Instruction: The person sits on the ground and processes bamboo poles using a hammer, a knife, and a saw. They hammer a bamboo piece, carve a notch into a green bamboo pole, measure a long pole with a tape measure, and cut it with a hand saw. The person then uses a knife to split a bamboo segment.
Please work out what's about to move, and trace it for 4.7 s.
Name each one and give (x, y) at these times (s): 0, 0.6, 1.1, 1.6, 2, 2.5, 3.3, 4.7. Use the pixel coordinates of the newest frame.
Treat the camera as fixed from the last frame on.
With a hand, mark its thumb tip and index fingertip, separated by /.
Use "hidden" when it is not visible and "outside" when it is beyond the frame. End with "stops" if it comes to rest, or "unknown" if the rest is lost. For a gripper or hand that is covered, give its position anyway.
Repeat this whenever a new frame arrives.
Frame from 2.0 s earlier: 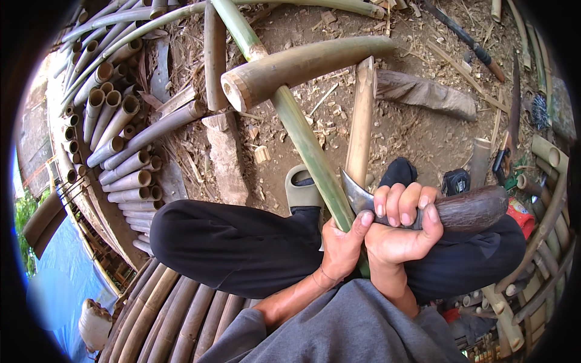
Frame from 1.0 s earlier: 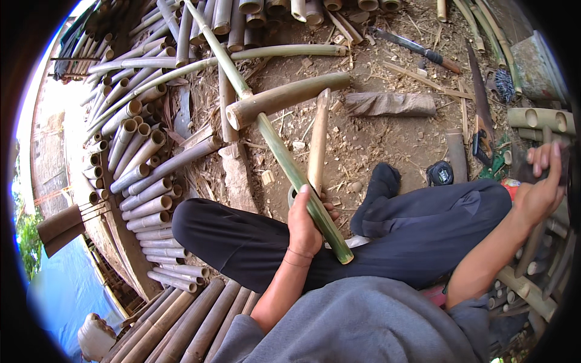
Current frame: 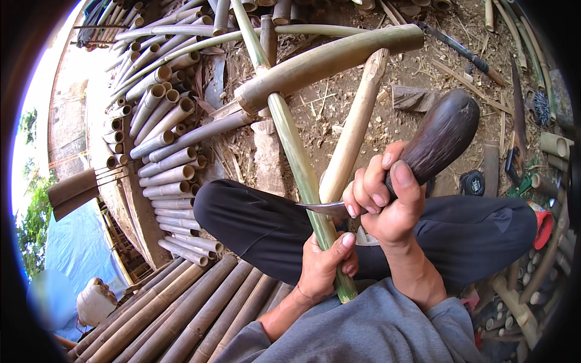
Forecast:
green bamboo frame with crosspiece and brace: (274, 94) (281, 96) (278, 88) (290, 65) (261, 49) (307, 107) (313, 107) (326, 46)
curved knife with thick dark handle: (399, 177) (406, 186) (543, 184) hidden hidden hidden hidden hidden
left hand: (350, 233)/(348, 219) (357, 229)/(356, 225) (355, 224)/(357, 208) (349, 215)/(358, 203) (343, 226)/(346, 220) (378, 233)/(372, 228) (370, 199)/(364, 198) unknown
right hand: (408, 164)/(387, 161) (403, 179)/(395, 179) unknown

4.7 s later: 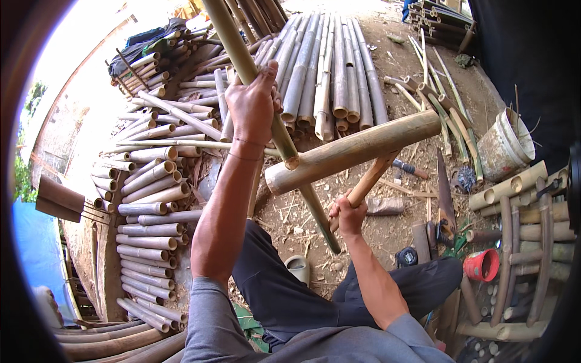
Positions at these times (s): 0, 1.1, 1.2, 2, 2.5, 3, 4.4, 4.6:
green bamboo frame with crosspiece and brace: (298, 172) (322, 212) (331, 214) (348, 200) (382, 124) (418, 120) (447, 122) (447, 122)
thin bamboo pole with grey crosspiece: (218, 145) (218, 145) (218, 145) (218, 145) (218, 145) (218, 145) (264, 150) (262, 156)
left hand: (275, 64)/(270, 77) (360, 161)/(351, 159) (380, 153)/(371, 151) (390, 160)/(378, 124) (367, 221)/(351, 199) (415, 193)/(412, 197) (254, 192)/(241, 190) (252, 191)/(238, 192)
right hand: (340, 196)/(345, 195) (428, 258)/(440, 236) (424, 273)/(439, 253) (398, 304)/(415, 275) (497, 193)/(480, 197) (410, 229)/(406, 227) (369, 192)/(368, 169) (349, 198)/(346, 174)

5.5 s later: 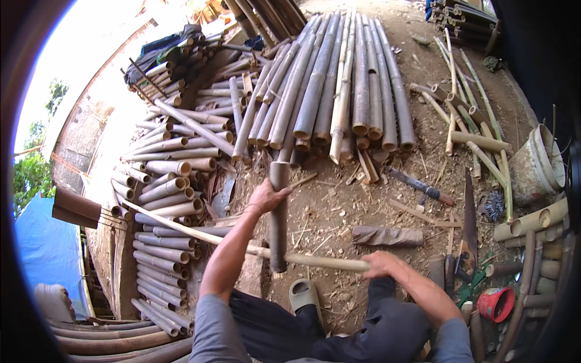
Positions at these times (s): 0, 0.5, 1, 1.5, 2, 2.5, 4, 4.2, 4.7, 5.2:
black tape measure: (420, 293) (420, 293) (420, 293) (417, 291) (373, 289) (270, 271) (274, 245) stops
thin bamboo pole with grey crosspiece: (278, 256) (301, 253) (294, 253) stops
long pale bamboo pole: (344, 86) (346, 88) (317, 83) (294, 155) (294, 178) (274, 216) (274, 216) (274, 216) (277, 205) (274, 202)
left hand: (291, 189)/(270, 184) (347, 150)/(327, 145) (275, 178)/(274, 173) (250, 315)/(244, 308) (258, 314)/(240, 306) (258, 281)/(260, 264) (251, 335)/(254, 333) (249, 335)/(245, 334) (266, 263)/(270, 267) (268, 271)/(269, 274)
right hand: (362, 276)/(360, 263) (368, 262)/(369, 255) (421, 319)/(430, 309) (415, 311)/(421, 291) (433, 266)/(434, 252) (285, 287)/(261, 252) (278, 253)/(272, 239) stops

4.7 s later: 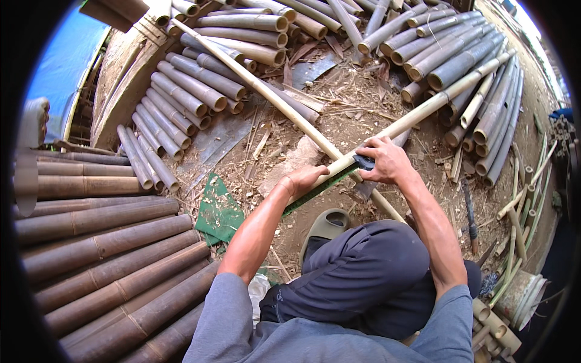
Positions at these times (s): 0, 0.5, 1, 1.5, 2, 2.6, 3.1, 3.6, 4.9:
black tape measure: (364, 162) (360, 162) (358, 226) (427, 276) stops
long pale bamboo pole: (395, 129) (398, 125) (418, 113) (440, 105) (440, 106) (412, 121) (411, 129) (410, 126) (409, 145)
hand saw with wooden handle: (479, 275) (479, 275) (479, 275) (479, 275) (465, 273) (529, 264) (381, 229) (396, 167) (439, 237)
left hand: (327, 171)/(320, 175) (323, 181)/(316, 183) (308, 175)/(306, 170) (312, 158)/(311, 160) (313, 157)/(312, 163) (317, 162)/(319, 167) (333, 173)/(335, 180) (328, 200)/(313, 187) (399, 167)/(388, 171)
right hand: (361, 172)/(358, 152) (358, 173)/(356, 153) (364, 233)/(367, 226) (457, 293)/(466, 282) (429, 306)/(440, 298) (490, 327)/(497, 320) (415, 293)/(420, 271) (410, 270)/(421, 242) (422, 314)/(421, 307)

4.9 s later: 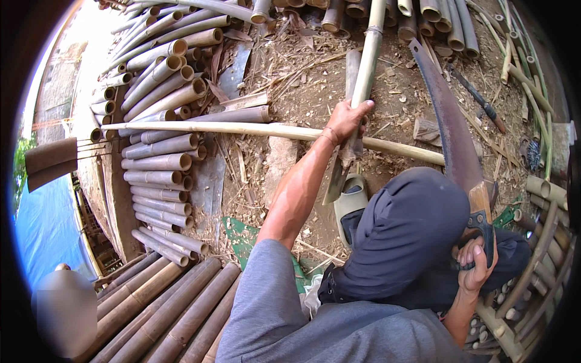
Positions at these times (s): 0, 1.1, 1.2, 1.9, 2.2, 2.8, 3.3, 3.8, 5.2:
long pale bamboo pole: (367, 73) (375, 65) (373, 65) (373, 58) (371, 57) (359, 55) (356, 57) (380, 35) (385, 78)
hand saw with wooden handle: (458, 150) (392, 146) (391, 146) (391, 140) (416, 161) (406, 157) (337, 118) (467, 109) (461, 144)
left hand: (372, 101)/(365, 111) (355, 137)/(351, 155) (357, 138)/(353, 155) (358, 130)/(355, 151) (355, 128)/(350, 150) (338, 121)/(333, 147) (333, 120)/(337, 148) (370, 71)/(368, 92) (390, 110)/(382, 114)
right hand: (480, 245)/(477, 236) (475, 214)/(470, 179) (478, 215)/(473, 178) (495, 211)/(492, 175) (494, 213)/(489, 179) (485, 208)/(478, 173) (426, 160)/(411, 127) (493, 215)/(495, 183) (471, 225)/(477, 197)

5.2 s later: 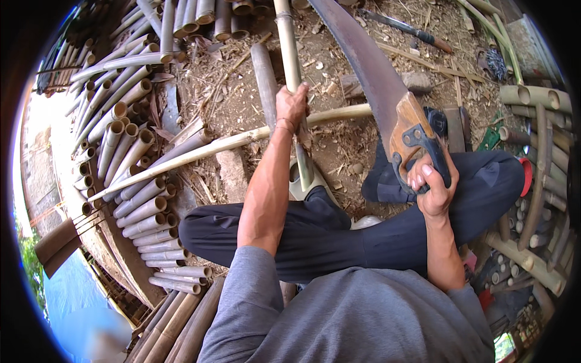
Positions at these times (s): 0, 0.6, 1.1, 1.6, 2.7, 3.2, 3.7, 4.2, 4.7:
long pale bamboo pole: (290, 54) (291, 57) (290, 53) (292, 45) (290, 46) (290, 43) (278, 57) (295, 68) (297, 70)
hand saw with wooden handle: (381, 82) (387, 90) (381, 88) (367, 62) (298, 80) (282, 57) (366, 61) (383, 85) (382, 86)
left hand: (308, 82)/(303, 89) (307, 78)/(303, 86) (298, 75)/(301, 87) (288, 80)/(306, 96) (291, 85)/(307, 107) (289, 79)/(306, 105) (298, 106)/(292, 114) (313, 110)/(299, 118) (314, 113)/(300, 103)
right hand: (427, 166)/(425, 131) (428, 164)/(426, 133) (425, 164)/(424, 131) (429, 152)/(430, 111) (370, 135)/(359, 103) (352, 110)/(345, 80) (426, 158)/(426, 119) (431, 172)/(431, 136) (428, 169)/(430, 134)

